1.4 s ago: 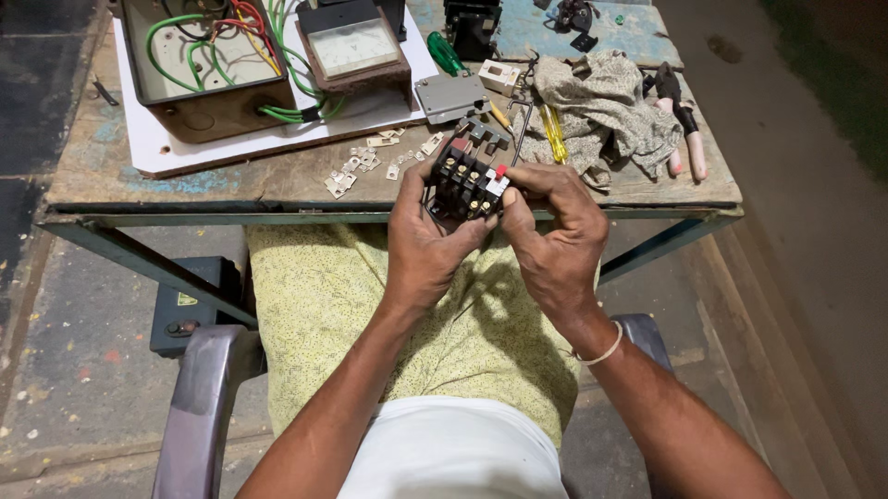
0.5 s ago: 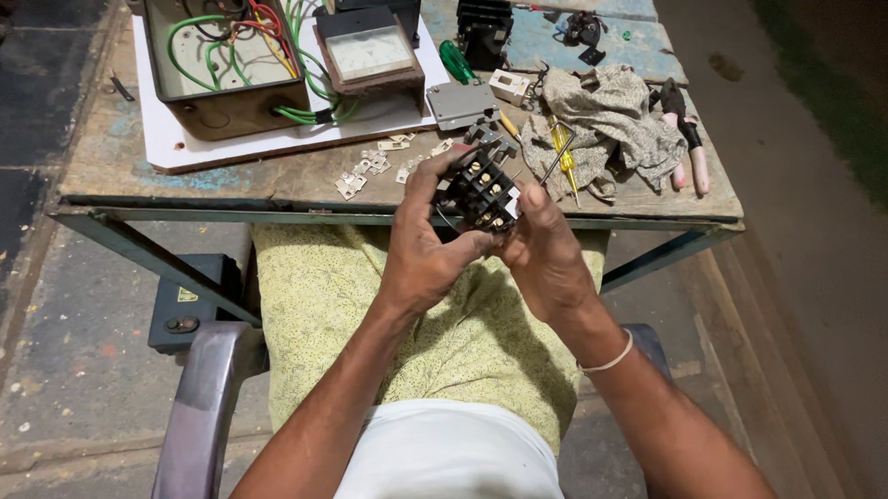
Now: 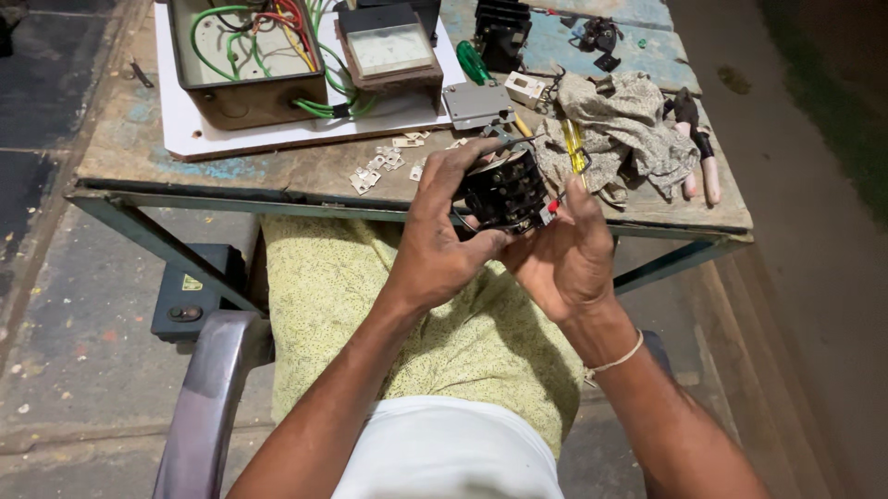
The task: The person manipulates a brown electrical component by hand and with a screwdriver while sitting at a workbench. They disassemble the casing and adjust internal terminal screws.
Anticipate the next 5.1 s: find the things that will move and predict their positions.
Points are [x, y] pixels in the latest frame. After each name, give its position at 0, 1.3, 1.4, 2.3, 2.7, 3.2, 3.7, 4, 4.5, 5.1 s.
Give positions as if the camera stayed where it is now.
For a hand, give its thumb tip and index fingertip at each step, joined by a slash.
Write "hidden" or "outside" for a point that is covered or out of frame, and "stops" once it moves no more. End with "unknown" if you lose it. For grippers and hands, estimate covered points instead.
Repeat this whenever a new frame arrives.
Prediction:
brown and black relay with red button: [505, 191] [512, 180] [514, 180] [492, 170] stops
left hand: [503, 241]/[499, 146] [501, 223]/[480, 179] [494, 224]/[480, 185] [472, 216]/[458, 172] [477, 214]/[457, 176] [494, 217]/[470, 176] [492, 216]/[475, 182] [492, 216]/[474, 186] [489, 217]/[473, 187] [488, 219]/[471, 194]
right hand: [576, 184]/[514, 160] [572, 171]/[518, 158] [566, 175]/[525, 149] [547, 181]/[542, 181] [555, 179]/[542, 190] [557, 176]/[540, 178] [555, 178]/[537, 179] stops

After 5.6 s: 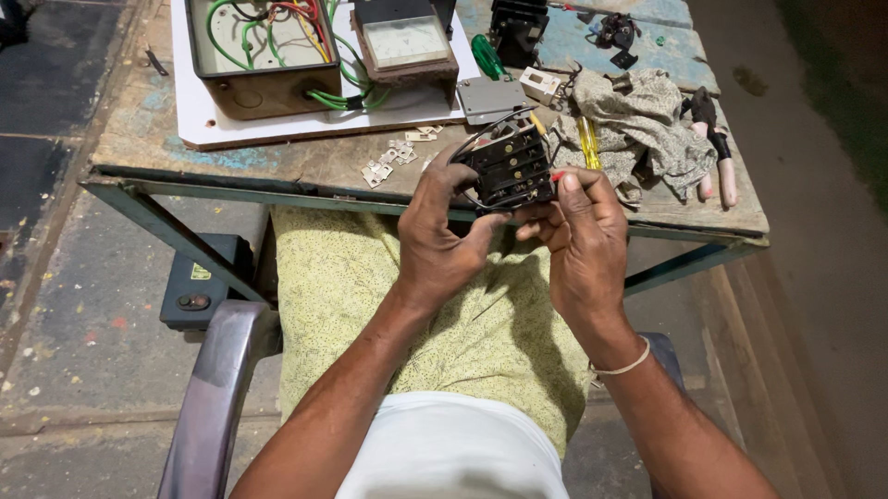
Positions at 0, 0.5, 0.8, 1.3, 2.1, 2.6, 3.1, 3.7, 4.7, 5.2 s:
brown and black relay with red button: [511, 169] [510, 171] [511, 170] [509, 170] [509, 172] [508, 168] [487, 187] [462, 171] [459, 187] [457, 180]
yellow screwdriver: [588, 143] [588, 143] [588, 143] [588, 143] [588, 143] [588, 143] [588, 143] [582, 131] [628, 113] [571, 227]
left hand: [500, 213]/[481, 173] [505, 217]/[489, 186] [506, 216]/[489, 187] [502, 214]/[488, 186] [507, 217]/[472, 141] [500, 214]/[469, 139] [500, 216]/[493, 134] [438, 174]/[455, 136] [456, 174]/[474, 143] [468, 179]/[467, 146]
right hand: [573, 181]/[553, 184] [573, 180]/[555, 183] [572, 180]/[554, 184] [581, 178]/[558, 184] [559, 181]/[558, 196] [564, 180]/[559, 191] [531, 193]/[531, 198] [575, 143]/[591, 145] [634, 119]/[645, 116] [578, 216]/[586, 209]

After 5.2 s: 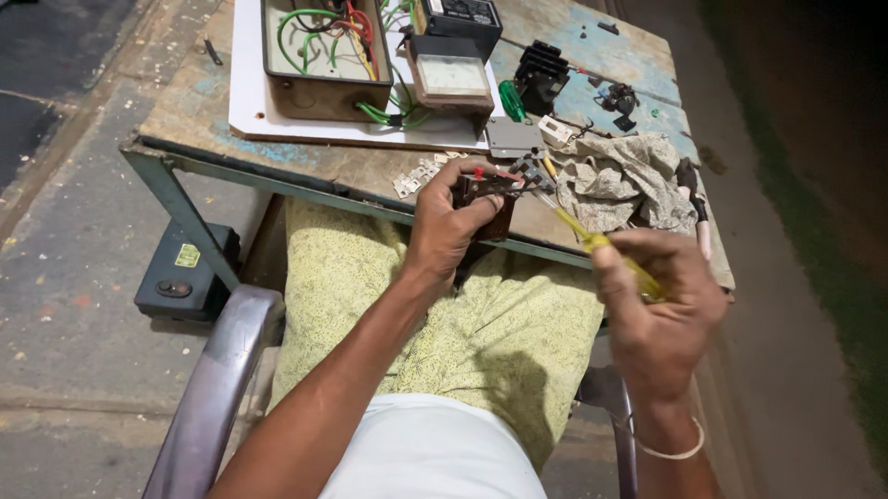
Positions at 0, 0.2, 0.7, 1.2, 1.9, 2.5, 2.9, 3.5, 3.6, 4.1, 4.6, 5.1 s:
yellow screwdriver: [605, 252] [556, 252] [549, 246] [548, 244] [526, 235] [550, 242] [550, 239] [538, 235] [554, 244] [533, 234] [551, 245] [553, 248]
left hand: [496, 203]/[500, 174] [496, 207]/[502, 179] [496, 213]/[507, 177] [495, 217]/[504, 177] [491, 220]/[508, 178] [498, 220]/[510, 181] [496, 225]/[510, 184] [497, 223]/[509, 184] [493, 225]/[503, 189] [501, 221]/[505, 190] [504, 223]/[508, 188] [500, 228]/[507, 191]
right hand: [604, 246]/[610, 242] [544, 248]/[555, 238] [535, 235]/[545, 229] [541, 234]/[545, 235] [526, 240]/[517, 243] [533, 242]/[546, 231] [539, 243]/[549, 233] [535, 238]/[552, 228] [531, 248]/[556, 231] [535, 239]/[549, 230] [532, 244]/[553, 224] [532, 249]/[555, 225]

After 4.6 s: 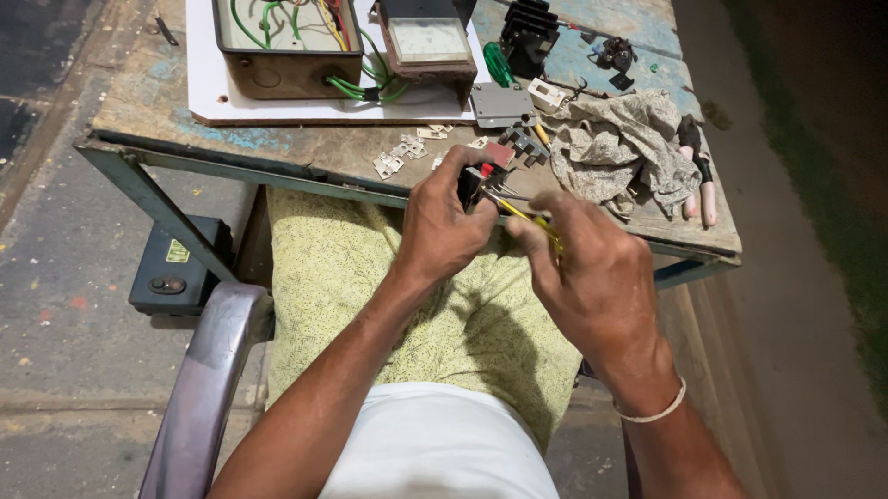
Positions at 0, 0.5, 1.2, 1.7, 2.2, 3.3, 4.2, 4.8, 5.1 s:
brown and black relay with red button: [479, 189] [482, 189] [484, 190] [490, 196] [515, 228] [506, 223] [496, 222] stops
yellow screwdriver: [537, 223] [540, 226] [536, 227] [577, 195] [573, 193] [581, 198] [537, 209] [529, 208] [521, 209]
left hand: [490, 201]/[493, 163] [486, 207]/[491, 166] [485, 207]/[495, 161] [496, 211]/[502, 172] [480, 198]/[516, 195] [507, 196]/[526, 170] [490, 191]/[520, 169] [491, 194]/[514, 176] [483, 190]/[504, 175]
right hand: [518, 223]/[539, 199] [519, 228]/[542, 200] [514, 231]/[535, 206] [559, 196]/[579, 206] [572, 159]/[556, 190] [528, 189]/[544, 191] [515, 200]/[522, 182] [517, 198]/[522, 185] [502, 201]/[508, 187]

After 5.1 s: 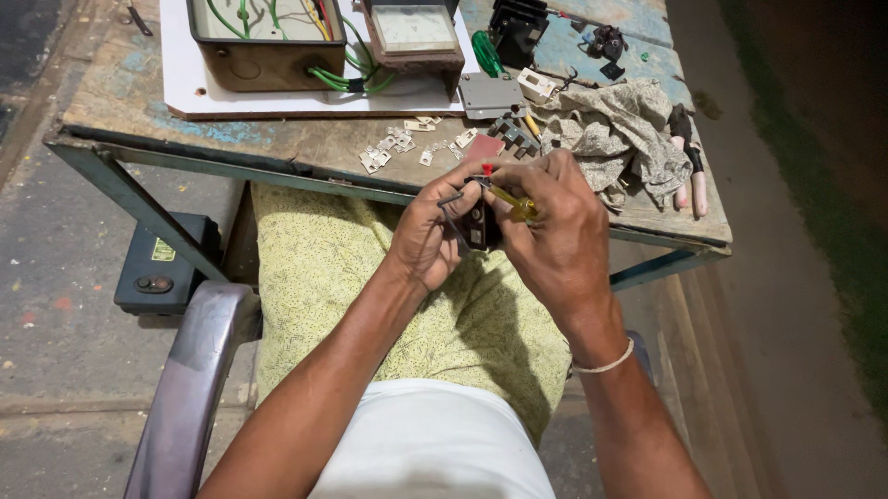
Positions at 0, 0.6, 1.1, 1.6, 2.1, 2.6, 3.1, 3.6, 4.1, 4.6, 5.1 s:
brown and black relay with red button: [481, 215] [480, 217] [481, 215] [479, 216] [461, 181] [399, 155] [403, 156] [427, 163] [455, 179] [458, 186] [443, 180]
yellow screwdriver: [513, 202] [514, 197] [514, 196] [512, 196] [579, 164] [492, 177] [515, 166] [535, 177] [478, 192] [488, 201] [518, 207]
left hand: [475, 183]/[496, 168] [479, 186]/[494, 178] [479, 190]/[496, 172] [477, 184]/[494, 172] [425, 153]/[456, 149] [350, 121]/[402, 111] [355, 122]/[411, 114] [379, 141]/[421, 119] [418, 172]/[451, 129] [409, 169]/[459, 136] [385, 151]/[449, 131]
right hand: [493, 195]/[499, 180] [495, 196]/[500, 181] [490, 194]/[504, 188] [500, 194]/[505, 184] [541, 158]/[540, 163] [478, 176]/[481, 172] [493, 159]/[491, 170] [489, 164]/[485, 165] [419, 203]/[480, 142] [423, 205]/[485, 153] [503, 183]/[518, 159]

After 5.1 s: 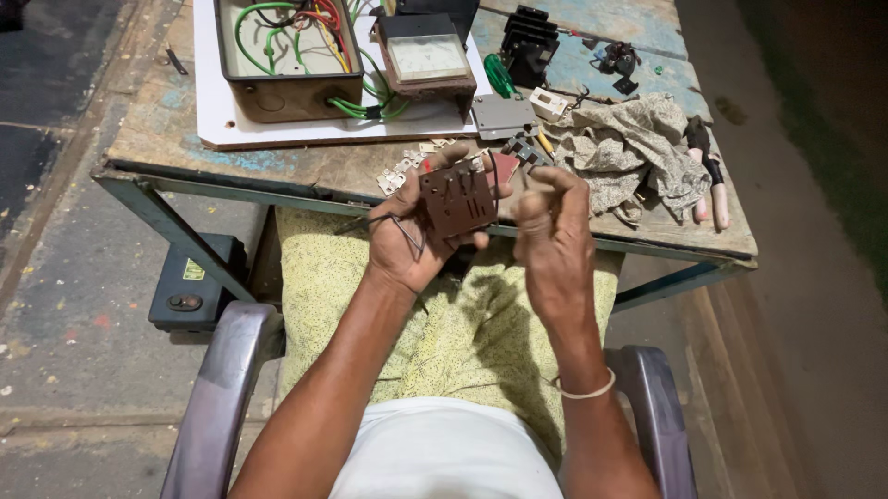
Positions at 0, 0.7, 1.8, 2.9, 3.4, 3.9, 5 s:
brown and black relay with red button: [458, 198] [472, 216] [477, 223] [481, 226] stops
yellow screwdriver: [533, 222] [517, 205] hidden hidden hidden hidden hidden
left hand: [400, 174]/[462, 151] [422, 175]/[482, 169] [428, 184]/[484, 174] [433, 183]/[488, 183] stops
right hand: [516, 199]/[531, 174] [516, 213]/[512, 192] [523, 212]/[514, 204] [528, 216]/[516, 209] [528, 215]/[516, 206] [527, 216]/[516, 211] [527, 215]/[520, 204]

